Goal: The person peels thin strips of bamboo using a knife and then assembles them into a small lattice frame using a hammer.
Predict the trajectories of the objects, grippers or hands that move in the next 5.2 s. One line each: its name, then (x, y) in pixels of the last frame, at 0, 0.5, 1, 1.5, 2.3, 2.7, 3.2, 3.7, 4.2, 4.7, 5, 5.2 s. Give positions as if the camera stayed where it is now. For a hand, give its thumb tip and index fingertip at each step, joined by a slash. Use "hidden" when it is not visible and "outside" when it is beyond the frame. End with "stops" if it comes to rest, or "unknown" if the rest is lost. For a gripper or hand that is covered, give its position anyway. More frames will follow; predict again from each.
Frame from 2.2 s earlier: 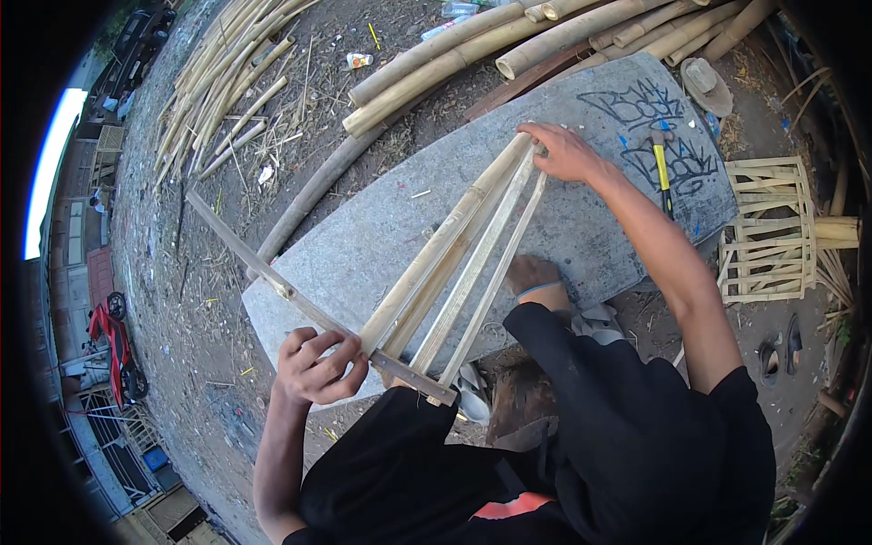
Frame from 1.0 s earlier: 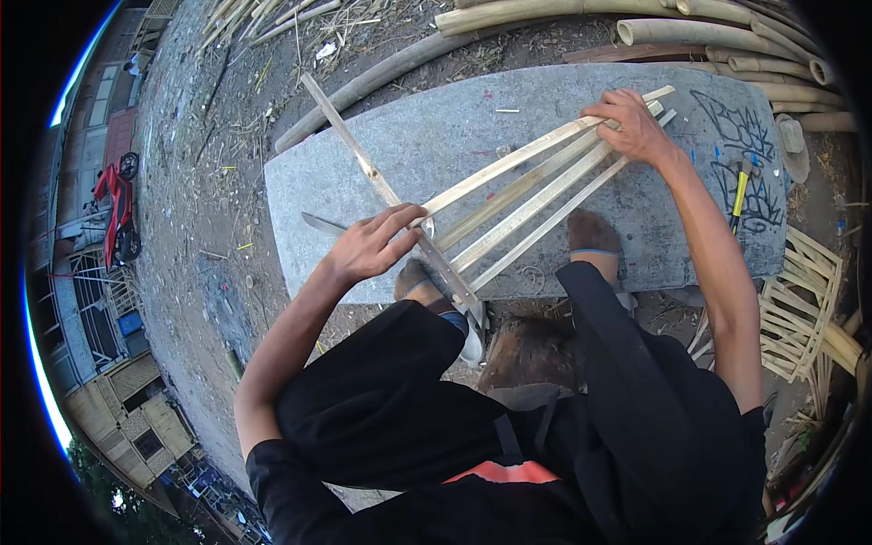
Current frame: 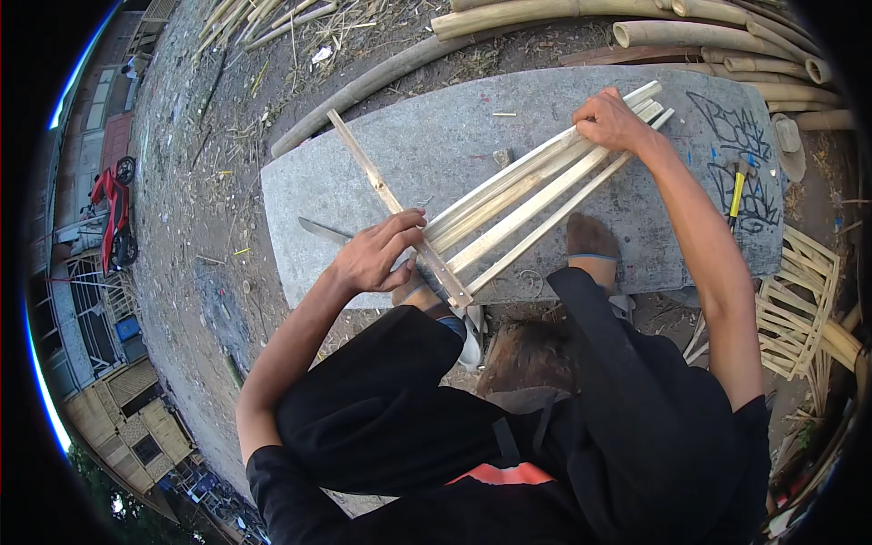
bamboo slat frame with crossbar: (507, 204) (506, 206) (506, 200) (527, 190) (548, 190) (571, 184) (574, 184) (583, 178) (594, 179) stops
yellow and black hammer: (736, 198) (736, 198) (736, 198) (736, 198) (736, 198) (736, 198) (736, 198) (737, 210) (751, 221) stops
left hand: (409, 256)/(419, 238) (425, 252)/(422, 235) (422, 226)/(415, 209) (422, 206)/(417, 191) (460, 189)/(453, 175) (492, 177)/(485, 166) (498, 176)/(488, 162) (500, 172)/(487, 158) (518, 170)/(502, 153) (520, 172)/(500, 155) (516, 174)/(489, 161) (519, 178)/(492, 166)
right hand: (582, 124)/(584, 130) (577, 136)/(574, 138) (583, 137)/(579, 137) (584, 165)/(586, 148) (615, 165)/(613, 144) (640, 160)/(639, 142) (641, 152)/(641, 130) (725, 234)/(746, 225) (736, 248)/(749, 242) (737, 251)/(748, 246) (734, 241)/(748, 229) (697, 206)/(705, 186)

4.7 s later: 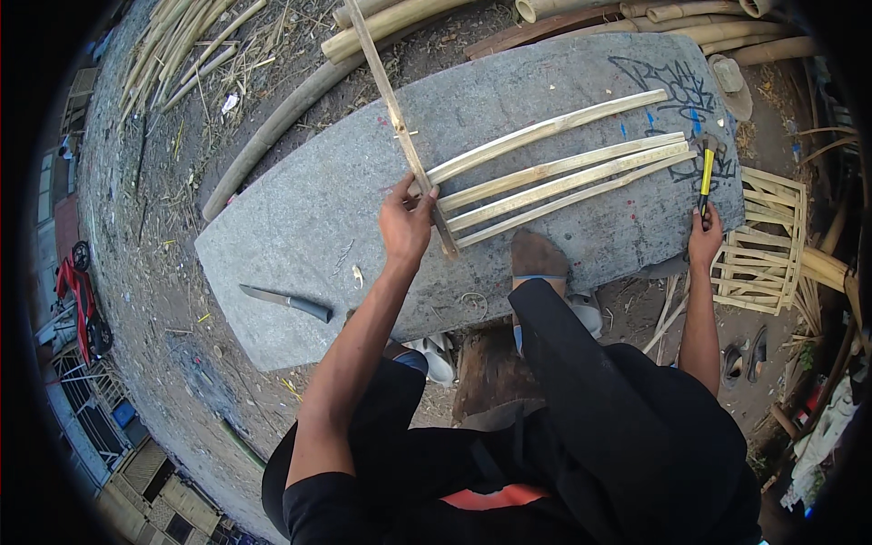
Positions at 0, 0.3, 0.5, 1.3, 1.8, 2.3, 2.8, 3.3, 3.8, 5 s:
right hand: (695, 210)/(705, 201) (690, 204)/(702, 189) (640, 180)/(645, 157) (568, 145)/(566, 122) (572, 147)/(570, 123) (571, 151)/(570, 126) (581, 182)/(596, 152) (593, 197)/(602, 184) (593, 197)/(601, 180) (583, 193)/(597, 167)

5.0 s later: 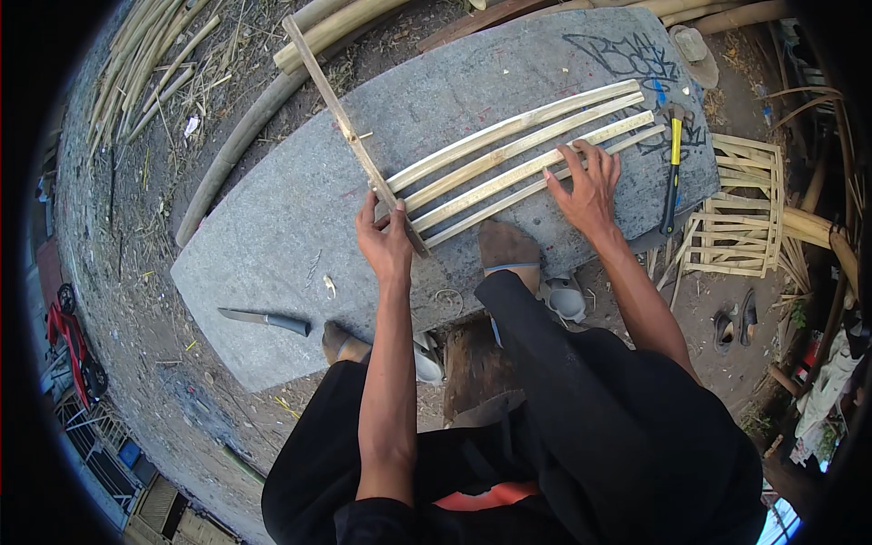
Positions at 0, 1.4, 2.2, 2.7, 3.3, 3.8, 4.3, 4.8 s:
knife with dark handle: (264, 319) (264, 319) (263, 317) (240, 271) (256, 289) (260, 300) stops
left hand: (401, 203)/(370, 192) (270, 199)/(263, 194) (300, 304)/(285, 323) (305, 268)/(281, 275) (296, 315)/(274, 314) (320, 274)/(306, 265) (317, 275)/(302, 264) (311, 275)/(297, 265)
right hand: (549, 176)/(560, 149) (555, 179)/(559, 157) (568, 219)/(569, 204) (549, 232)/(548, 215) (629, 202)/(643, 185) (651, 198)/(676, 189) stops

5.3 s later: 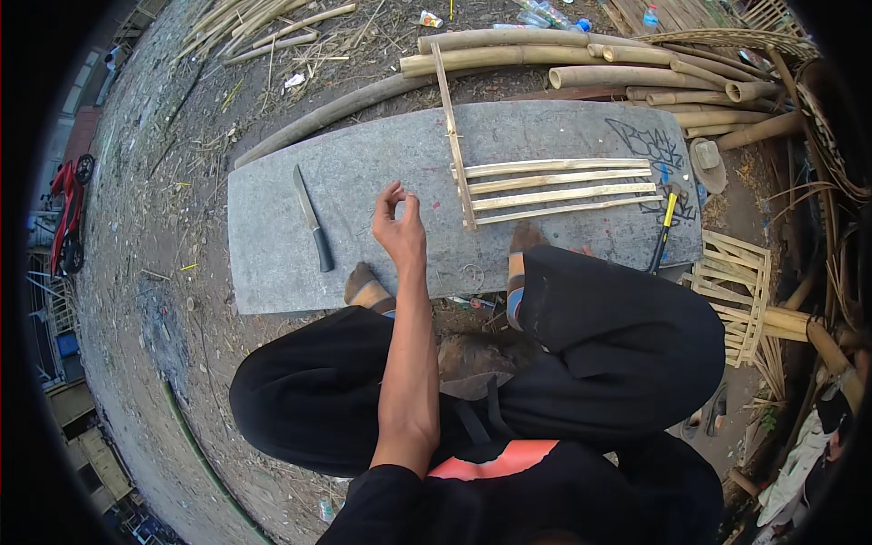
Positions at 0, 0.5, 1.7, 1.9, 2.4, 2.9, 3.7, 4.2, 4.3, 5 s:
small metal nail: (403, 195) (377, 189) (410, 185) (426, 188) (472, 179) (488, 195) (501, 192) (451, 168) (447, 166) (457, 175)
left hand: (408, 192)/(396, 182) (382, 188)/(365, 171) (413, 188)/(401, 176) (431, 186)/(418, 176) (478, 177)/(462, 161) (495, 195)/(476, 170) (502, 198)/(500, 187) (455, 170)/(450, 165) (450, 168)/(445, 161) (457, 177)/(450, 167)
right hand: (573, 268)/(586, 247) (596, 337)/(609, 322) (614, 346)/(622, 337) (611, 285)/(618, 275) (518, 186)/(509, 165) (504, 203)/(498, 189) (504, 200)/(504, 190) (614, 202)/(623, 186) (645, 220)/(661, 209) (658, 248)/(670, 247)

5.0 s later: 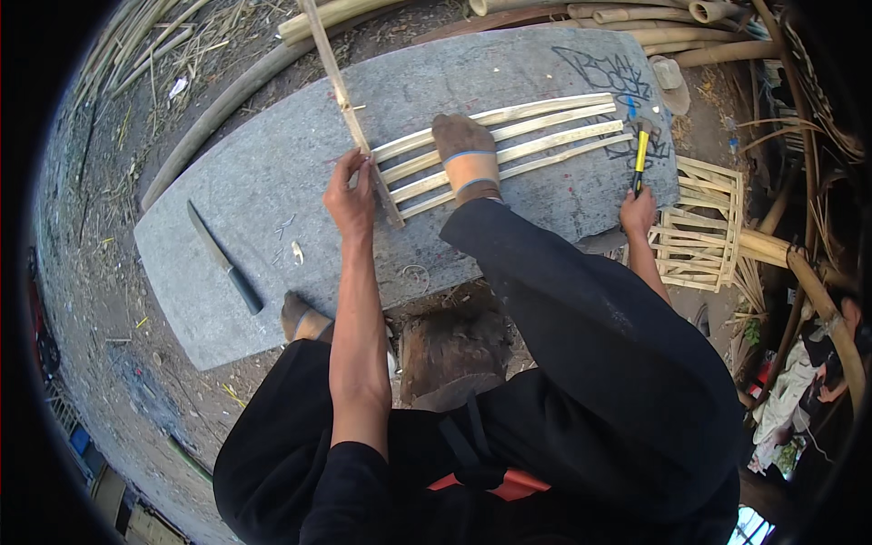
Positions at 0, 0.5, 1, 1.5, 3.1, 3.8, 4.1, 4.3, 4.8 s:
yellow and black hammer: (639, 166) (619, 138) (467, 152) (442, 167) stops
right hand: (627, 190)/(641, 187) (604, 170)/(603, 172) (491, 188)/(489, 167) (476, 186)/(467, 163) (471, 171)/(469, 153) stops

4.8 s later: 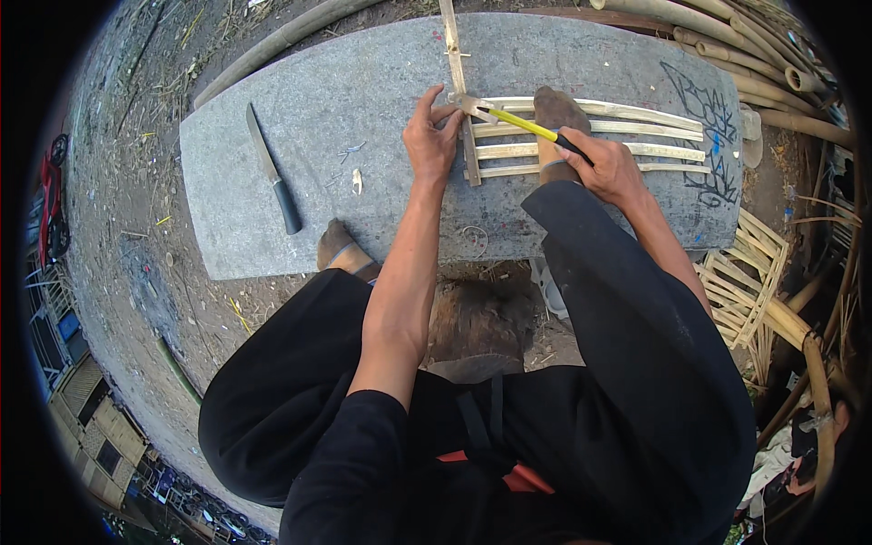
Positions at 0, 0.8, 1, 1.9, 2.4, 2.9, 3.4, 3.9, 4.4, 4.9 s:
yellow and black hammer: (537, 131) (539, 133) (536, 129) (555, 125) (540, 130) (538, 122) (552, 128) (542, 126) stops
left hand: (459, 114)/(440, 89) (458, 113)/(436, 87) (459, 111)/(438, 87) (473, 116)/(446, 90) (480, 138)/(459, 81) stops

